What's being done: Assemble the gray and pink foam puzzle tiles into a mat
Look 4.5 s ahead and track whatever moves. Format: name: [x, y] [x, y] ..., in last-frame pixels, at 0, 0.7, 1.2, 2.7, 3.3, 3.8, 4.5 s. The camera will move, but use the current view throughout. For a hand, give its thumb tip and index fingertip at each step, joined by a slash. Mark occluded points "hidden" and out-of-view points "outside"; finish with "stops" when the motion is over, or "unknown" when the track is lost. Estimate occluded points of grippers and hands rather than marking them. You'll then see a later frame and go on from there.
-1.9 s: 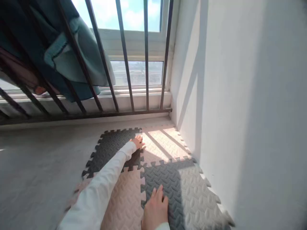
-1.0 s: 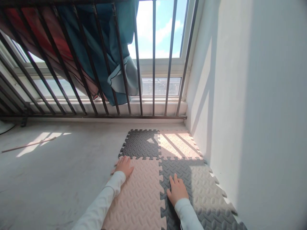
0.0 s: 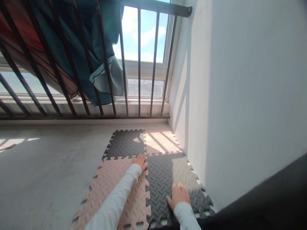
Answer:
left hand: [146, 165]/[146, 157] [132, 210]/[125, 192] [131, 216]/[127, 198] outside/[142, 210] outside/[142, 210] outside/[142, 210] [148, 188]/[147, 174]
right hand: [170, 197]/[174, 185] [185, 209]/[195, 199] outside/[152, 208] outside/[150, 206] outside/[148, 212] outside/[148, 212] [159, 212]/[162, 195]

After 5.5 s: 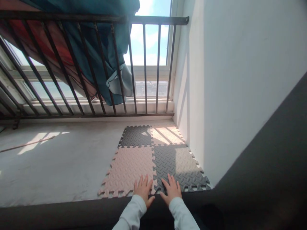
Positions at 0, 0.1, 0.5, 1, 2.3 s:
pink foam puzzle tile: [131, 168] [131, 168] [132, 168] [131, 168] [127, 161]
left hand: [154, 198]/[152, 180] [154, 195]/[152, 179] [154, 193]/[157, 180] [154, 190]/[155, 186] [148, 160]/[148, 160]

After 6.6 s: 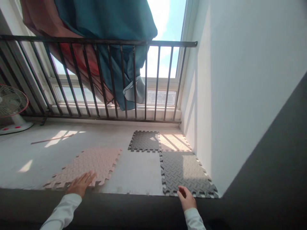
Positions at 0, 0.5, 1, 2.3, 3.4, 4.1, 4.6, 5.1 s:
pink foam puzzle tile: [90, 166] [91, 171] hidden [101, 157] [101, 157] [101, 157] [101, 157] hidden
gray foam puzzle tile: [145, 141] [145, 141] [145, 141] [146, 140] [143, 130] [104, 147] [90, 166] [87, 168]
left hand: [83, 184]/[95, 175] [90, 191]/[92, 183] unknown
right hand: [179, 190]/[177, 187] [178, 194]/[175, 191] [179, 194]/[175, 189] [169, 154]/[166, 151] [169, 153]/[167, 151] [177, 163]/[174, 153] [177, 186]/[174, 175] [177, 203]/[172, 190]

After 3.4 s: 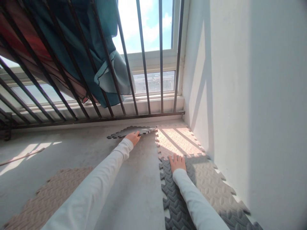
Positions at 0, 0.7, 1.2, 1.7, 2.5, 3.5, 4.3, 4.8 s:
gray foam puzzle tile: [132, 132] [70, 174] [53, 204] [55, 202] [63, 197] [65, 195] [62, 195] [62, 195]
left hand: [137, 137]/[139, 138] [52, 219]/[63, 212] outside outside outside outside outside/[168, 224] [167, 184]/[162, 170]
right hand: [173, 161]/[169, 156] [186, 178]/[180, 161] outside/[185, 204] outside outside outside outside outside

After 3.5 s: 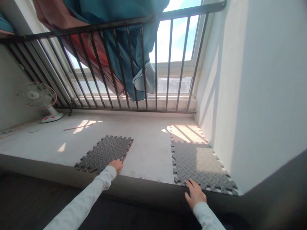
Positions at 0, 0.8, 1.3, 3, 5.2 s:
pink foam puzzle tile: [187, 134] [187, 134] [187, 134] [185, 125] [107, 153]
left hand: [117, 169]/[121, 170] [172, 182]/[175, 174] [176, 155]/[173, 148] [175, 125]/[174, 125] [91, 160]/[92, 155]
right hand: [188, 193]/[185, 182] [183, 189]/[183, 178] [182, 184]/[182, 180] [183, 164]/[187, 154] [205, 182]/[206, 176]

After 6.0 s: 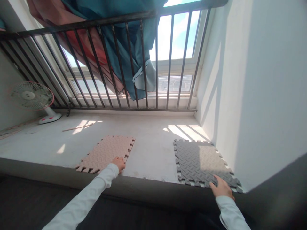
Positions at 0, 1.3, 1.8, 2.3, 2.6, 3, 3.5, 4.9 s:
gray foam puzzle tile: [202, 162] [202, 162] [202, 162] [202, 162] [201, 162] [201, 162] [198, 163] [127, 139]
right hand: [211, 181]/[213, 175] [213, 181]/[214, 176] [214, 182]/[213, 176] [192, 187]/[192, 178] [187, 185]/[190, 182] [188, 183]/[191, 182] [204, 196]/[200, 180] [213, 183]/[216, 176]

